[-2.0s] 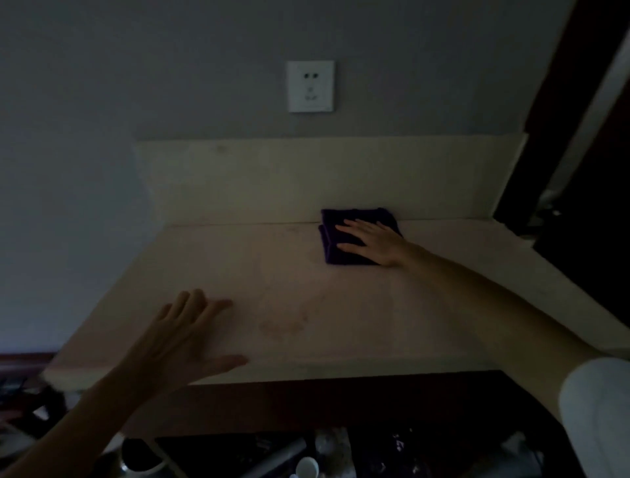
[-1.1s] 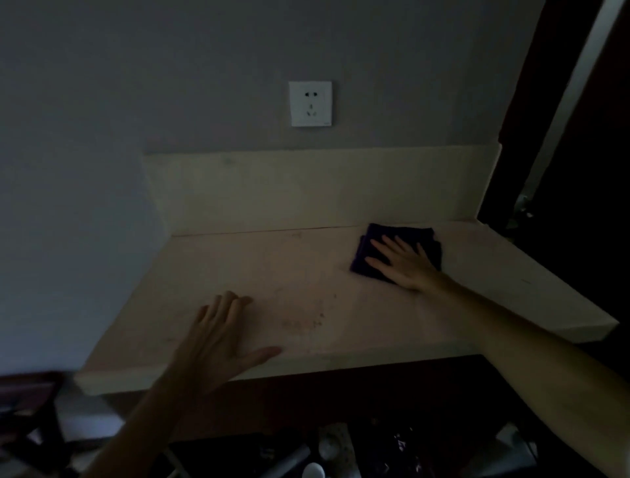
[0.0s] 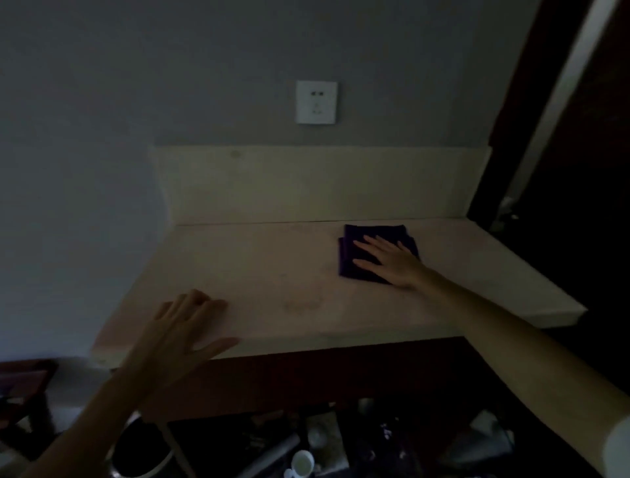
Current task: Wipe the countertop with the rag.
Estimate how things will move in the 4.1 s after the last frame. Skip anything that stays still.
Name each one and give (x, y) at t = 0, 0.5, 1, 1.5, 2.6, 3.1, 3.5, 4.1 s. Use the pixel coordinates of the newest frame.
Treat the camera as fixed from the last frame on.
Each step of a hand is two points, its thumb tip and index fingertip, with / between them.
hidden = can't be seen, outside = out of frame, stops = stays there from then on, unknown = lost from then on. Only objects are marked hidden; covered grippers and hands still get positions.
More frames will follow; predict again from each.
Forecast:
folded purple rag: (377, 252) (490, 276) (169, 296) (275, 297) (463, 236) (462, 271) (406, 242) (401, 300)
left hand: (234, 338)/(225, 306) (259, 335)/(254, 295) (96, 304)/(95, 290) (160, 309)/(162, 297) (392, 328)/(389, 299) (399, 328)/(390, 298) (346, 331)/(336, 286) (331, 337)/(320, 297)
right hand: (356, 261)/(357, 242) (456, 278)/(464, 260) (127, 320)/(141, 286) (254, 322)/(252, 283) (446, 241)/(441, 227) (445, 286)/(433, 262) (390, 252)/(383, 234) (385, 324)/(370, 287)

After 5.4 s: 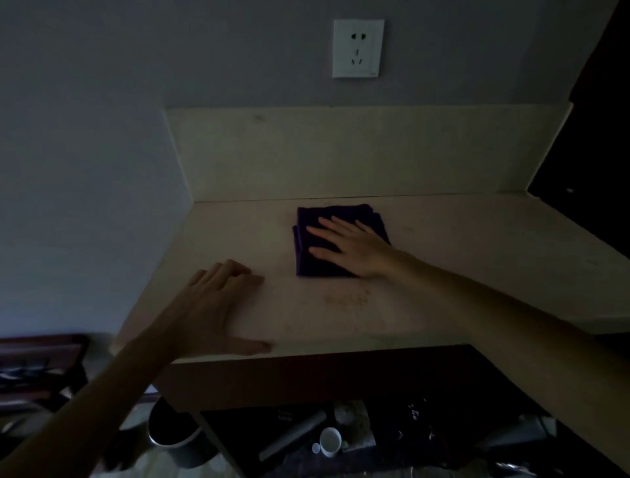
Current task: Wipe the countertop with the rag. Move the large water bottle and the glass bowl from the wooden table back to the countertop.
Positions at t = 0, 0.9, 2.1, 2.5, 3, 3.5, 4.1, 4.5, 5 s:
folded purple rag: (339, 239) (276, 290) (172, 258) (205, 219) (377, 259) (620, 259) outside hidden hidden
left hand: (268, 348)/(261, 278) (193, 353)/(172, 292) (160, 348)/(123, 278) (194, 316)/(161, 271) (343, 301)/(320, 274) (508, 320)/(475, 287) (489, 359)/(470, 332) outside outside
right hand: (314, 251)/(311, 228) (260, 305)/(259, 268) (160, 271)/(175, 240) (182, 230)/(199, 210) (351, 280)/(339, 247) (582, 274)/(558, 243) (566, 349)/(554, 323) outside outside

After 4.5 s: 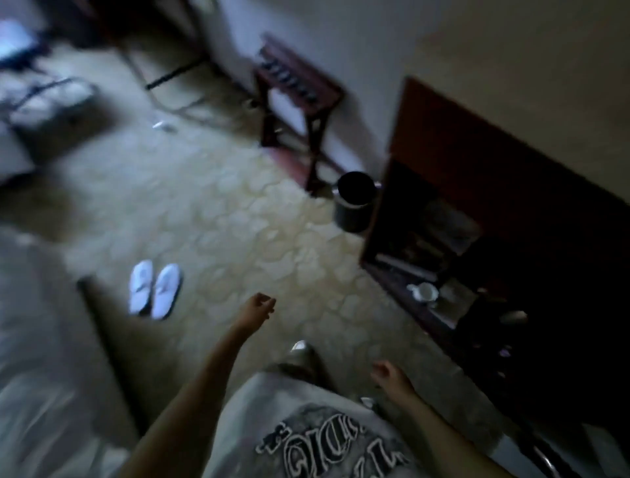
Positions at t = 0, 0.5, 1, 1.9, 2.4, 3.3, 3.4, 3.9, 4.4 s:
left hand: (274, 305)/(272, 309) (178, 350)/(183, 359) (104, 192)/(111, 199) (24, 92)/(30, 96) (18, 82)/(18, 80) outside outside outside outside
right hand: (375, 385)/(374, 376) (272, 268)/(273, 268) (242, 210)/(241, 212) (138, 87)/(138, 91) (76, 31)/(78, 35) outside outside outside outside

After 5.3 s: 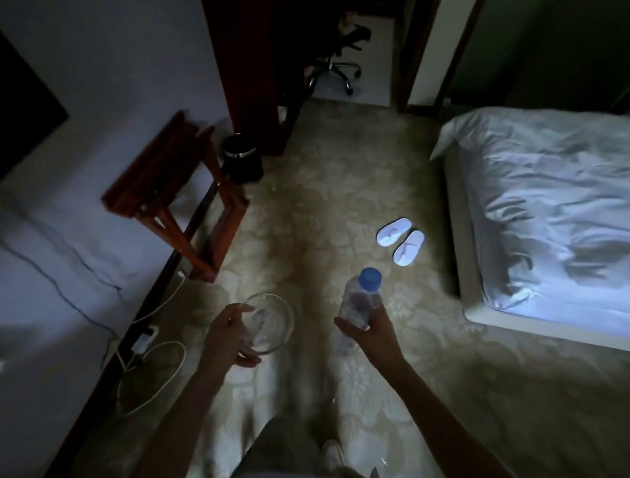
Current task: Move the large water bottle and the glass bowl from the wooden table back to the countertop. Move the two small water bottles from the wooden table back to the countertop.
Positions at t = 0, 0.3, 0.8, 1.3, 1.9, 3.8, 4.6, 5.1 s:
large water bottle with blue cap: (357, 309) (369, 233) (386, 124) (377, 46) outside outside outside outside
clear glass bowl: (265, 323) (305, 234) (328, 116) (338, 44) outside outside outside outside
left hand: (245, 314)/(255, 314) (290, 222)/(301, 226) (317, 105)/(323, 109) (328, 36)/(335, 36) outside outside outside outside
right hand: (338, 324)/(351, 304) (354, 238)/(366, 229) (372, 124)/(381, 123) (368, 43)/(373, 52) outside outside outside outside

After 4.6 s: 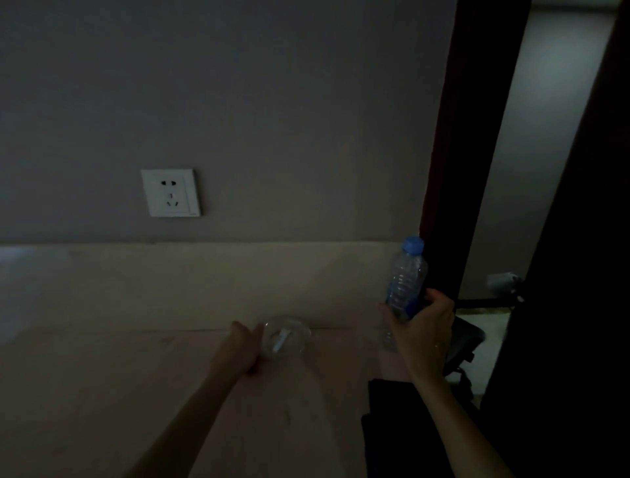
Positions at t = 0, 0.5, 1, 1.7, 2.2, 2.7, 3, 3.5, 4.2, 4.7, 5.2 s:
left hand: (263, 321)/(249, 340) (153, 387)/(158, 391) unknown
right hand: (379, 309)/(422, 295) (244, 392)/(254, 386) outside outside outside unknown

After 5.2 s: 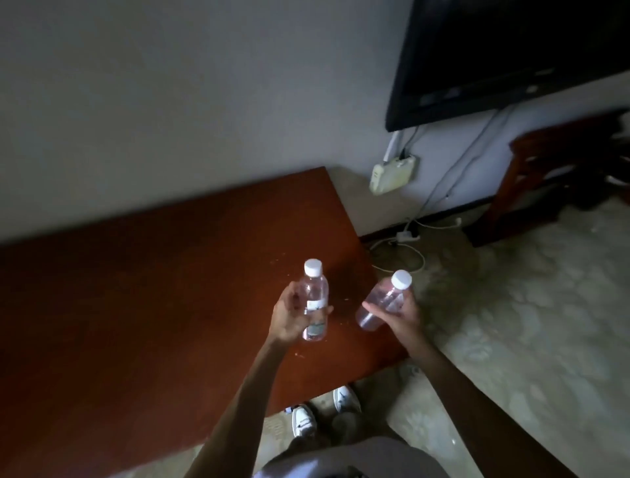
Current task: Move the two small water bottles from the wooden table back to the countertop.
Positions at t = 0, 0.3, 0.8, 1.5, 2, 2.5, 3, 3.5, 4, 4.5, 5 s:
small white-capped bottle with label: (314, 301) (391, 309) (578, 354) outside outside outside outside outside outside outside outside
small white-capped bottle without label: (383, 301) (487, 362) outside outside outside outside outside outside outside outside outside
left hand: (331, 311)/(310, 294) (403, 324)/(393, 300) (606, 374)/(601, 348) outside outside outside outside outside outside outside outside
right hand: (363, 310)/(381, 290) (468, 354)/(496, 349) outside outside outside outside outside outside outside outside outside

